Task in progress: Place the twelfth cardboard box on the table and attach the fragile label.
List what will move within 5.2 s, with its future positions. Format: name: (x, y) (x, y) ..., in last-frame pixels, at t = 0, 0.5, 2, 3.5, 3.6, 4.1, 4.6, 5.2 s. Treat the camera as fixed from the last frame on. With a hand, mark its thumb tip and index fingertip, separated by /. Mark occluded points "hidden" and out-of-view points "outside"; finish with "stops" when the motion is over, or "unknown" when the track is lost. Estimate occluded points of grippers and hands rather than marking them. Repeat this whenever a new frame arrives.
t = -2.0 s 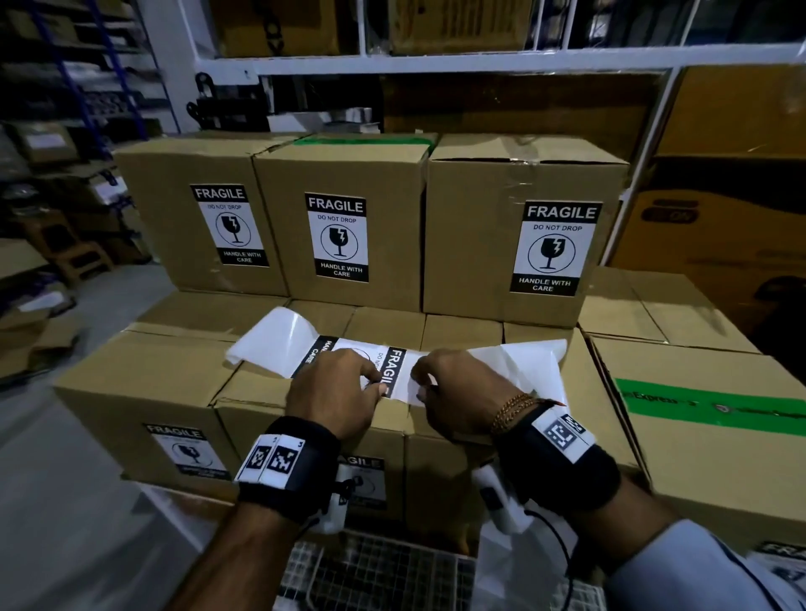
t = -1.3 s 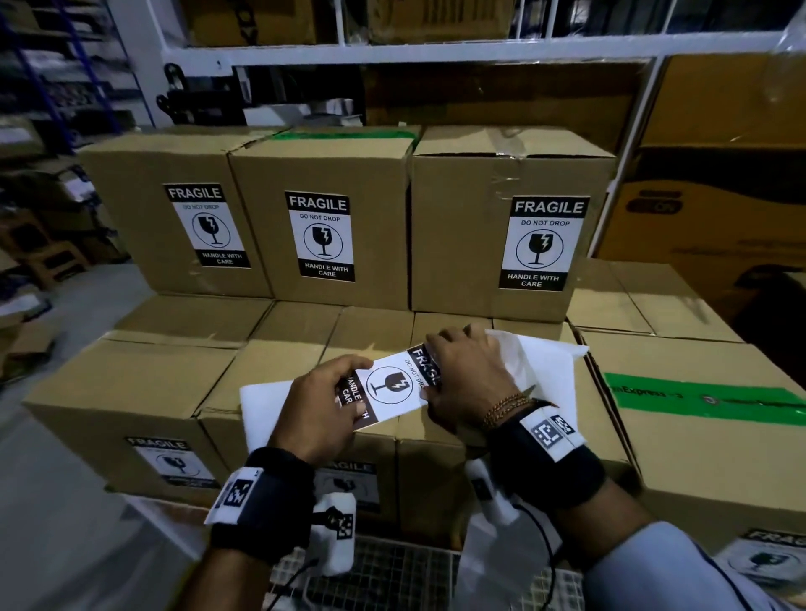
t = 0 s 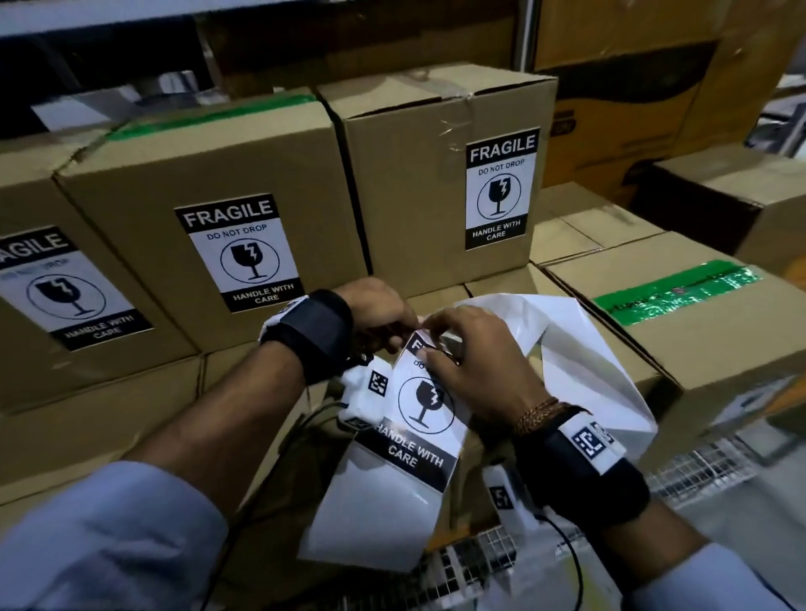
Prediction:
black and white fragile label: (422, 409) (424, 396) (411, 372) (448, 335) (453, 334) (465, 278) (430, 303) (649, 206)
white backing paper strip: (567, 346) (571, 344) (558, 329) (421, 306) (415, 306) (463, 354) (367, 355) (496, 200)
left hand: (415, 331)/(411, 341) (422, 311)/(414, 318) (413, 297)/(397, 311) (386, 318)/(384, 291) (382, 322)/(383, 296) (358, 333)/(353, 309) (272, 257)/(277, 252) outside
right hand: (419, 351)/(427, 335) (417, 346)/(429, 321) (452, 340)/(445, 333) (511, 347)/(503, 321) (520, 342)/(512, 316) (539, 244)/(553, 214) (491, 268)/(500, 246) (734, 190)/(768, 167)

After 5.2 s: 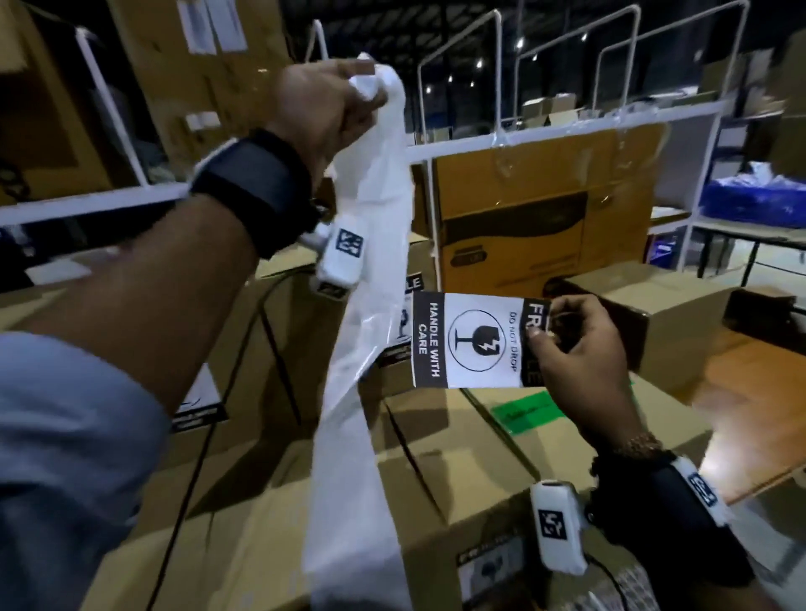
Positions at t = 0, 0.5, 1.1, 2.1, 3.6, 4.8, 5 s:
black and white fragile label: (479, 340) (658, 309) (632, 318) (749, 316) outside (801, 354) outside
white backing paper strip: (359, 340) (463, 341) (437, 432) (467, 372) stops
small taped cardboard box: (655, 321) (655, 321) (655, 321) (633, 316) (615, 343) (659, 358) (683, 349)
left hand: (377, 100)/(381, 81) (581, 189)/(580, 176) (528, 329)/(521, 310) (702, 258)/(702, 256) (661, 296)/(643, 280) (764, 319)/(722, 347) (750, 317)/(722, 324)
right hand: (535, 328)/(549, 312) (708, 288)/(723, 274) (669, 296)/(675, 282) (760, 278)/(761, 269) (786, 269)/(798, 299) (758, 298)/(739, 317) (781, 266)/(766, 297)

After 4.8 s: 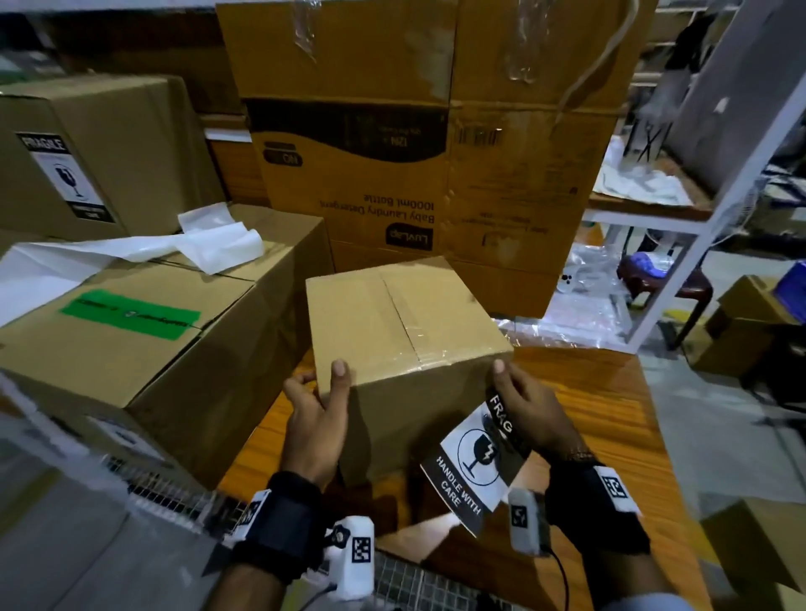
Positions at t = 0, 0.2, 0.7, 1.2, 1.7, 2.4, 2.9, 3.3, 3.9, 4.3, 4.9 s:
black and white fragile label: (476, 460) (484, 437) (471, 397) (424, 342) (384, 333) (405, 260) (400, 280) (402, 293) (403, 297) (414, 289) (432, 291)
small taped cardboard box: (403, 365) (406, 367) (406, 348) (406, 356) (414, 361) stops
left hand: (339, 362)/(319, 369) (344, 353)/(304, 338) (331, 345)/(305, 305) (344, 340)/(334, 306) (402, 274)/(396, 269) (371, 224)/(368, 226) (375, 247)/(362, 239) (380, 266)/(367, 253) (381, 272)/(369, 263) (389, 269)/(379, 259) (410, 270)/(397, 258)
right hand: (498, 360)/(478, 372) (512, 328)/(491, 363) (499, 298)/(491, 293) (464, 312)/(461, 250) (420, 310)/(407, 216) (438, 276)/(440, 287) (428, 292)/(446, 284) (432, 303)/(449, 296) (426, 305)/(447, 297) (440, 296)/(457, 288) (460, 299)/(480, 289)

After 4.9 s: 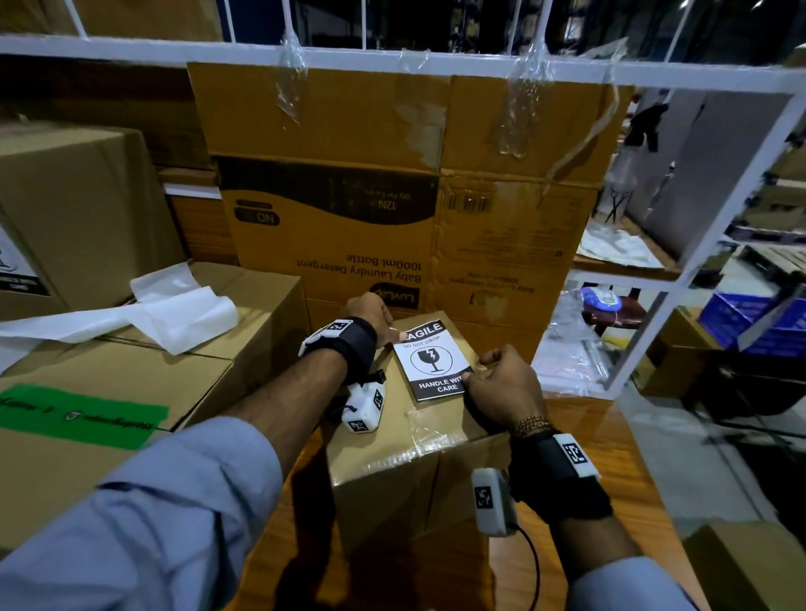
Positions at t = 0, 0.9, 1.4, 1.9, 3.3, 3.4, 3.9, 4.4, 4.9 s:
left hand: (406, 337)/(390, 325) (403, 342)/(386, 324) (400, 341)/(376, 328) (442, 374)/(430, 348) (433, 409)/(417, 326) (431, 411)/(418, 330) (435, 406)/(409, 322) (446, 410)/(406, 321) (434, 401)/(413, 330)
right hand: (465, 371)/(484, 360) (460, 374)/(487, 358) (462, 377)/(489, 362) (466, 380)/(491, 362) (438, 374)/(436, 341) (433, 362)/(432, 334) (435, 360)/(435, 331) (476, 393)/(468, 371) (490, 412)/(492, 399)

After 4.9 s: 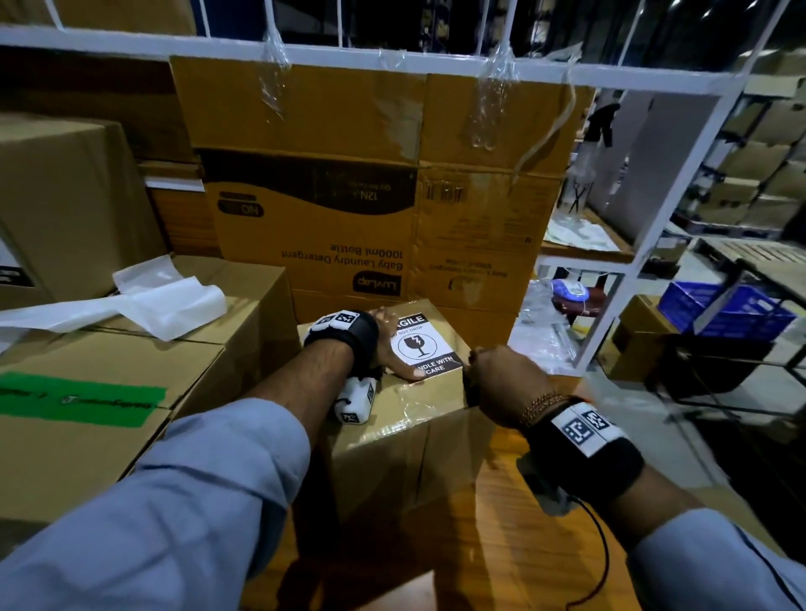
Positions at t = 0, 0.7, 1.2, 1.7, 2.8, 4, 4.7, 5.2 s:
black and white fragile label: (422, 346) (406, 340) (402, 335) (406, 347) (412, 350) (422, 354) (405, 342) (363, 401)
small taped cardboard box: (403, 409) (403, 409) (403, 409) (403, 409) (403, 409) (398, 407) (375, 347) (356, 375)
left hand: (419, 374)/(397, 312) (378, 334)/(378, 315) (340, 327)/(362, 299) (378, 335)/(363, 306) (407, 355)/(370, 308) (377, 344)/(328, 316) (314, 387)/(275, 338) (282, 390)/(250, 305)
right hand: (471, 381)/(472, 371) (410, 387)/(397, 368) (388, 351)/(383, 327) (421, 345)/(415, 323) (449, 407)/(431, 361) (460, 394)/(467, 384) (413, 405)/(464, 337) (395, 432)/(417, 395)

